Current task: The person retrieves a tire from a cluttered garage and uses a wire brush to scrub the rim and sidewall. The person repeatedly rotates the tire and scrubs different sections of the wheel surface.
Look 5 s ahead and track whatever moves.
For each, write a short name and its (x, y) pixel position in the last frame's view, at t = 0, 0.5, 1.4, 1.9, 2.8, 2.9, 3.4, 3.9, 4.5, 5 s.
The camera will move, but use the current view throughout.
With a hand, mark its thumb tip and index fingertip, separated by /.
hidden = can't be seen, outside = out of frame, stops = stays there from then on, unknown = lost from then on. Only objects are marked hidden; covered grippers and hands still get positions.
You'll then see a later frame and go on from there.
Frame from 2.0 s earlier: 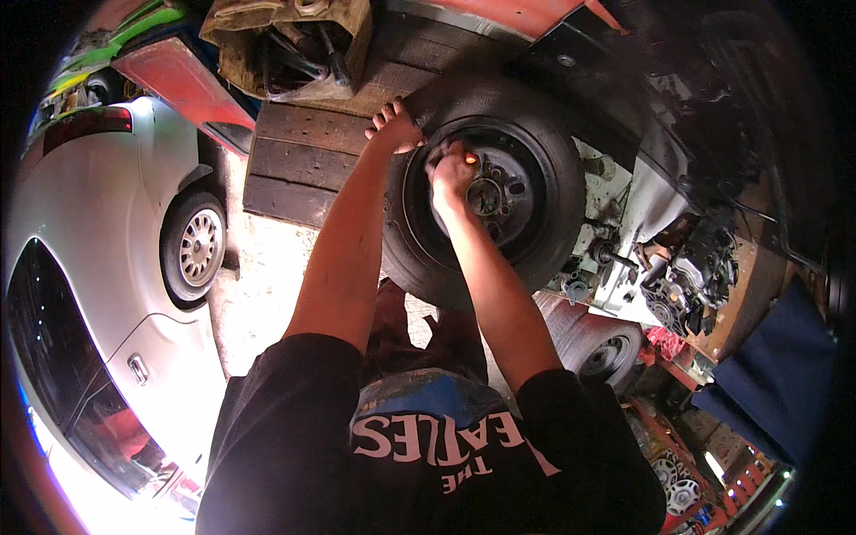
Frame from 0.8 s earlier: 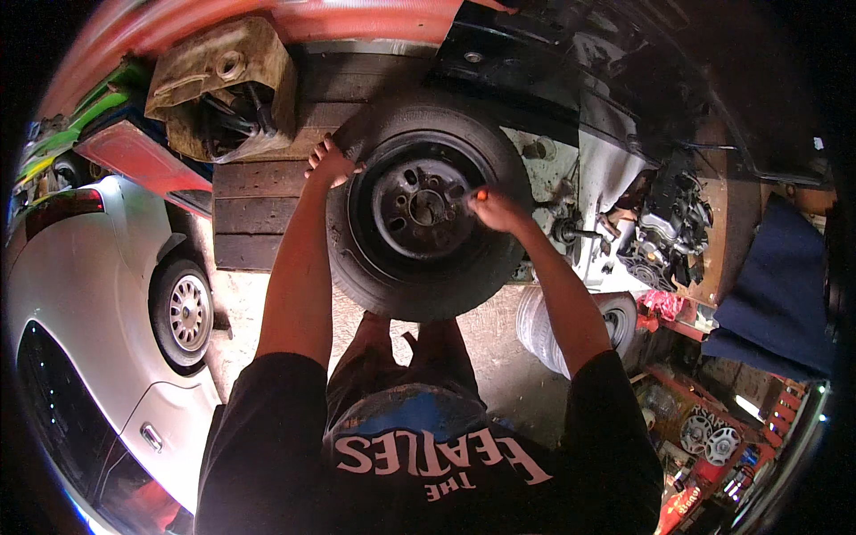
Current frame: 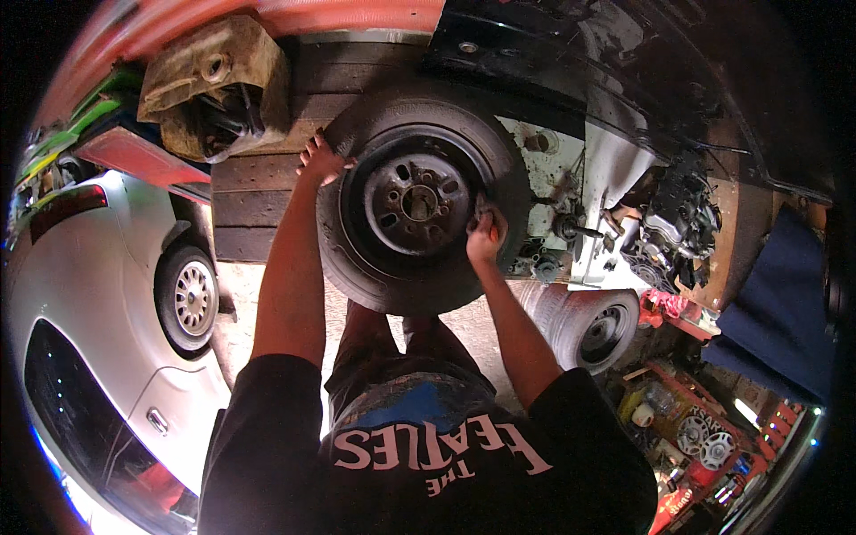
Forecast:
wire brush with orange handle: (484, 221) (462, 240) (478, 252) (407, 275) (419, 266) (415, 264) (388, 164) (488, 218) (397, 164) (388, 169)
right hand: (490, 211)/(486, 207) (465, 230)/(464, 228) (476, 249)/(482, 240) (406, 273)/(414, 266) (414, 272)/(417, 258) (408, 269)/(412, 258) (378, 157)/(392, 155) (472, 224)/(477, 209) (381, 160)/(394, 151) (377, 164)/(391, 153)

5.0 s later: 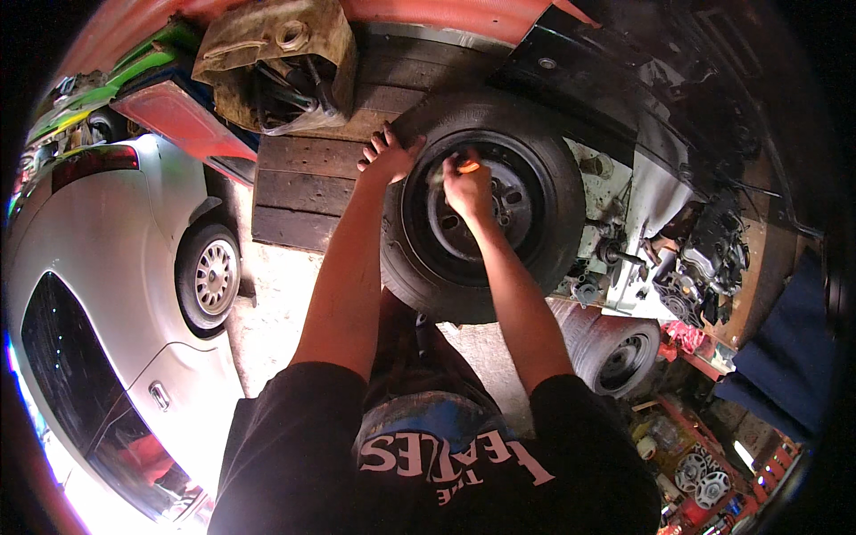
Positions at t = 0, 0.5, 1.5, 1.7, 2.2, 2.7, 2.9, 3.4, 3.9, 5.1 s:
wire brush with orange handle: (453, 170) (468, 163) (479, 216) (495, 214) (495, 212) (482, 211) (515, 199) (474, 210) (488, 198) (491, 235)
right hand: (444, 163)/(458, 155) (449, 160)/(468, 146) (481, 202)/(493, 189) (490, 206)/(506, 195) (494, 203)/(501, 191) (480, 201)/(491, 192) (504, 192)/(513, 184) (480, 196)/(491, 187) (470, 200)/(485, 185) (483, 228)/(491, 216)

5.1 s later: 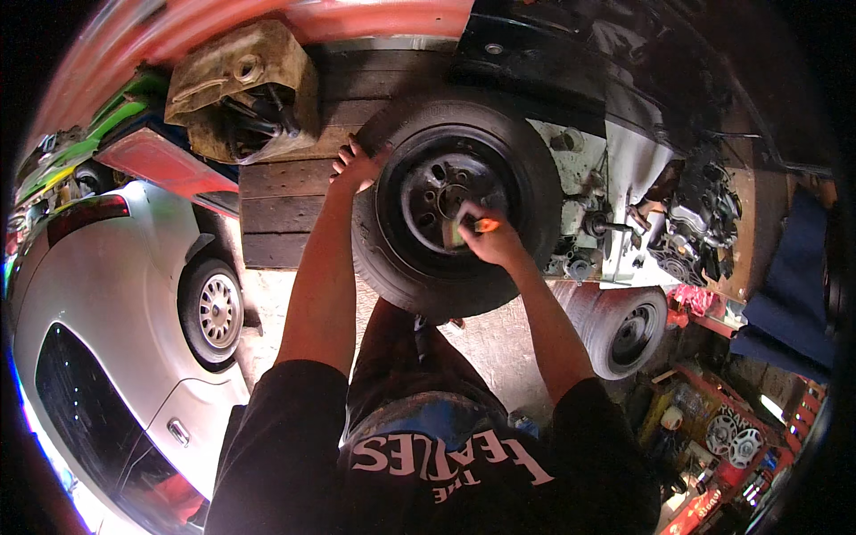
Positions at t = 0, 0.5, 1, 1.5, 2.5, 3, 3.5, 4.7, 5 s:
wire brush with orange handle: (469, 226) (498, 199) (496, 231) (513, 237) (511, 223) (502, 211) (498, 205) (494, 185) (469, 204)
right hand: (461, 220)/(466, 207) (489, 205)/(500, 187) (492, 229)/(498, 216) (498, 233)/(511, 219) (501, 223)/(520, 207) (492, 214)/(506, 197) (486, 204)/(493, 182) (471, 189)/(487, 175) (459, 205)/(474, 191)

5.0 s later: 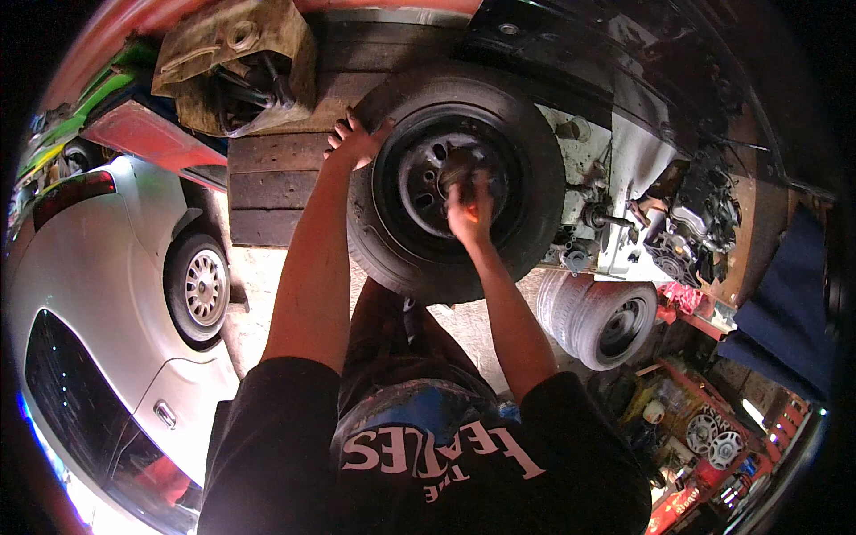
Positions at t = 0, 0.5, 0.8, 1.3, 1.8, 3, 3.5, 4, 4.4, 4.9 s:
wire brush with orange handle: (465, 186) (453, 174) (447, 178) (428, 182) (448, 209) (453, 220) (466, 234) (482, 215) (443, 231) (470, 215)
right hand: (454, 187)/(471, 172) (442, 173)/(454, 155) (435, 177)/(445, 165) (419, 184)/(431, 162) (437, 207)/(442, 185) (444, 227)/(451, 203) (462, 227)/(473, 209) (463, 217)/(485, 197) (437, 230)/(445, 210) (455, 214)/(463, 204)

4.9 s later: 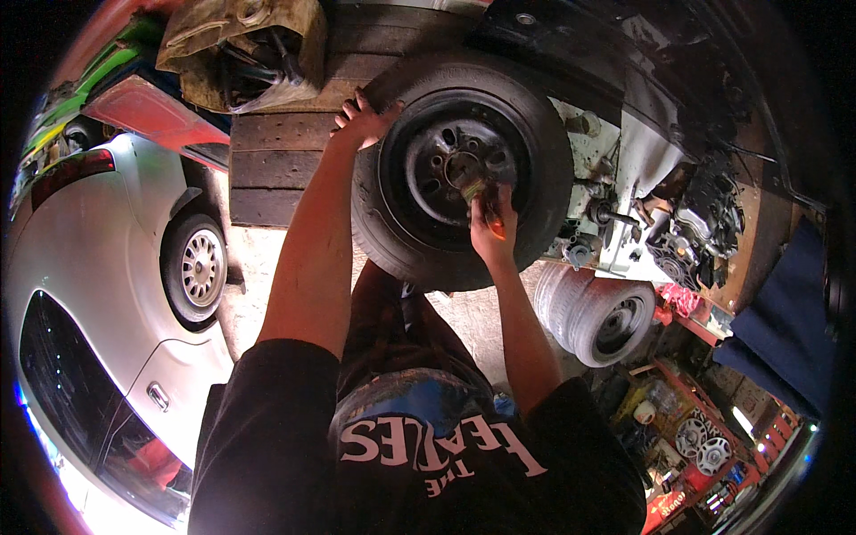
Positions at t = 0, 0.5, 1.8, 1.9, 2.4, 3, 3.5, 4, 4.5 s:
wire brush with orange handle: (481, 205) (445, 221) (453, 215) (458, 220) (477, 208) (492, 217) (490, 209) (472, 223) (500, 213)
right hand: (467, 202)/(476, 193) (441, 223)/(448, 203) (449, 210)/(464, 188) (449, 216)/(462, 193) (467, 204)/(480, 192) (478, 215)/(488, 199) (482, 207)/(498, 192) (463, 223)/(464, 207) (488, 208)/(500, 193)

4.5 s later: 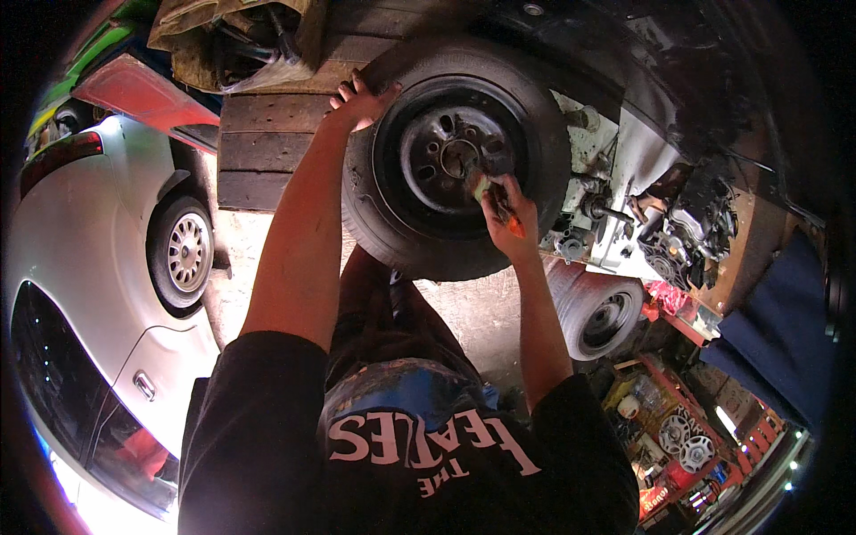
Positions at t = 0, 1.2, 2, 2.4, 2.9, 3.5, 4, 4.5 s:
wire brush with orange handle: (494, 202) (462, 190) (453, 227) (498, 149) (459, 161) (451, 144) (449, 174) (467, 148)
right hand: (481, 196)/(494, 182) (453, 191)/(465, 177) (449, 224)/(460, 205) (484, 146)/(510, 136) (453, 153)/(471, 141) (441, 147)/(460, 135) (435, 173)/(441, 153) (452, 149)/(467, 137)

